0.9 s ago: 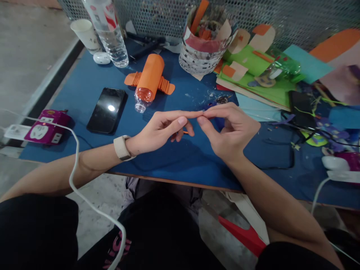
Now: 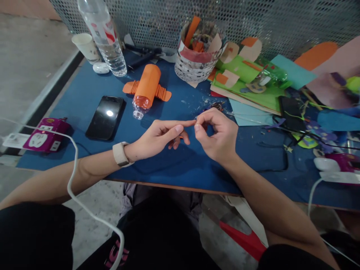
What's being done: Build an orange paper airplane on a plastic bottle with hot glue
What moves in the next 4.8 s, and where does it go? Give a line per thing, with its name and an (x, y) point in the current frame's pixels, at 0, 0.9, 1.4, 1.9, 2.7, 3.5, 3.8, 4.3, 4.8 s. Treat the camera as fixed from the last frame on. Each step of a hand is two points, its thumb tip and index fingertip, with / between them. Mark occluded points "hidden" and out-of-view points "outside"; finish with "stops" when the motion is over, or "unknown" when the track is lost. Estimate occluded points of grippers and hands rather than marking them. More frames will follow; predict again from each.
left hand: (189, 124)/(200, 127) (188, 121)/(198, 126) (186, 124)/(197, 124) (196, 156)/(182, 159) (191, 153)/(180, 161) stops
right hand: (190, 125)/(196, 129) (190, 131)/(194, 132) (219, 105)/(223, 106) (222, 101)/(225, 102) (223, 103)/(222, 104) (225, 102)/(223, 102) (225, 102)/(222, 101) (228, 100)/(223, 99) (228, 101)/(224, 97)

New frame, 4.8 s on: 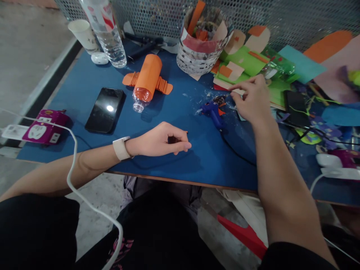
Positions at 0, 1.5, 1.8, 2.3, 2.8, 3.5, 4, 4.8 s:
left hand: (194, 148)/(182, 155) (195, 146)/(183, 153) (181, 112)/(181, 110) (178, 110)/(178, 98) (174, 115)/(173, 101) (173, 117)/(176, 109) (182, 123)/(180, 114) (181, 124)/(184, 120)
right hand: (231, 95)/(227, 91) (230, 85)/(233, 89) (245, 80)/(207, 85) (210, 112)/(178, 108) (203, 116)/(174, 110) (200, 123)/(173, 108) (184, 123)/(181, 107) (181, 128)/(186, 109)

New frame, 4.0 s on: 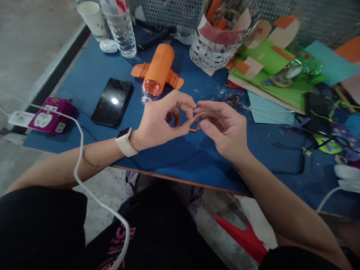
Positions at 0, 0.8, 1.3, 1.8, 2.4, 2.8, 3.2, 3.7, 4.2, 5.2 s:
left hand: (194, 121)/(193, 111) (192, 122)/(196, 118) (190, 123)/(193, 121) (191, 124)/(196, 118) (191, 129)/(201, 123) stops
right hand: (197, 122)/(194, 104) (192, 126)/(199, 107) (192, 128)/(194, 111) (244, 88)/(262, 72) (246, 98)/(251, 84) (243, 100)/(246, 84) (247, 96)/(256, 78) (245, 97)/(255, 78) (244, 101)/(251, 83) (244, 98)/(253, 82)

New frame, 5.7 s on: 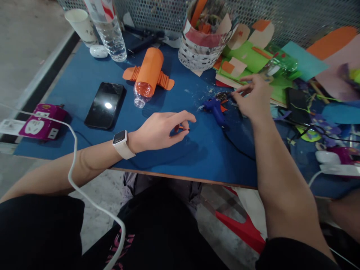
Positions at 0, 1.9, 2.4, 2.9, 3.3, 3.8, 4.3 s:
orange paper-covered bottle airplane: (148, 73) (148, 73) (148, 73) (148, 73) (150, 68) (175, 46) (184, 53)
thin folded orange paper strip: (181, 128) (181, 128) (181, 128) (181, 128) (175, 127) (184, 116) (195, 98)

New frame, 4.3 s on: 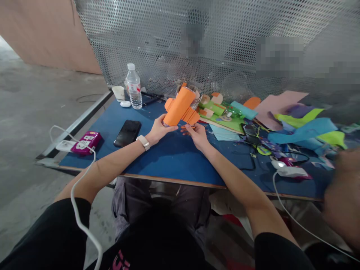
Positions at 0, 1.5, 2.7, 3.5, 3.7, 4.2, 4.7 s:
orange paper-covered bottle airplane: (179, 107) (177, 111) (179, 114) (177, 115) (176, 116) (173, 117) (177, 116)
thin folded orange paper strip: (186, 127) (193, 121) (194, 121) (190, 121) (188, 122) (184, 126) (185, 127)
left hand: (180, 127)/(172, 118) (174, 126)/(172, 116) (172, 128)/(179, 122) unknown
right hand: (185, 124)/(186, 128) (192, 119)/(194, 118) (195, 119)/(196, 121) (191, 121)/(190, 122) (189, 122)/(188, 124) (185, 126)/(186, 128) (185, 125)/(186, 125)

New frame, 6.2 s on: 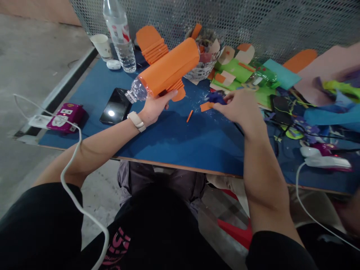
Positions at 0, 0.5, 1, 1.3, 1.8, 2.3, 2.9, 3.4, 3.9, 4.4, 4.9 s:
orange paper-covered bottle airplane: (167, 70) (169, 68) (163, 65) (160, 62) (165, 64) (167, 65) (167, 68) stops
blue hot glue gun: hidden (232, 79) (227, 84) (216, 91) (207, 95) (204, 96) (203, 98) (204, 96) (204, 94) (207, 92) (209, 91)
left hand: (179, 89)/(169, 92) (180, 87)/(166, 95) (170, 85)/(162, 92) (168, 82)/(161, 89) (178, 81)/(162, 94) (181, 83)/(167, 93) (181, 85)/(167, 95) stops

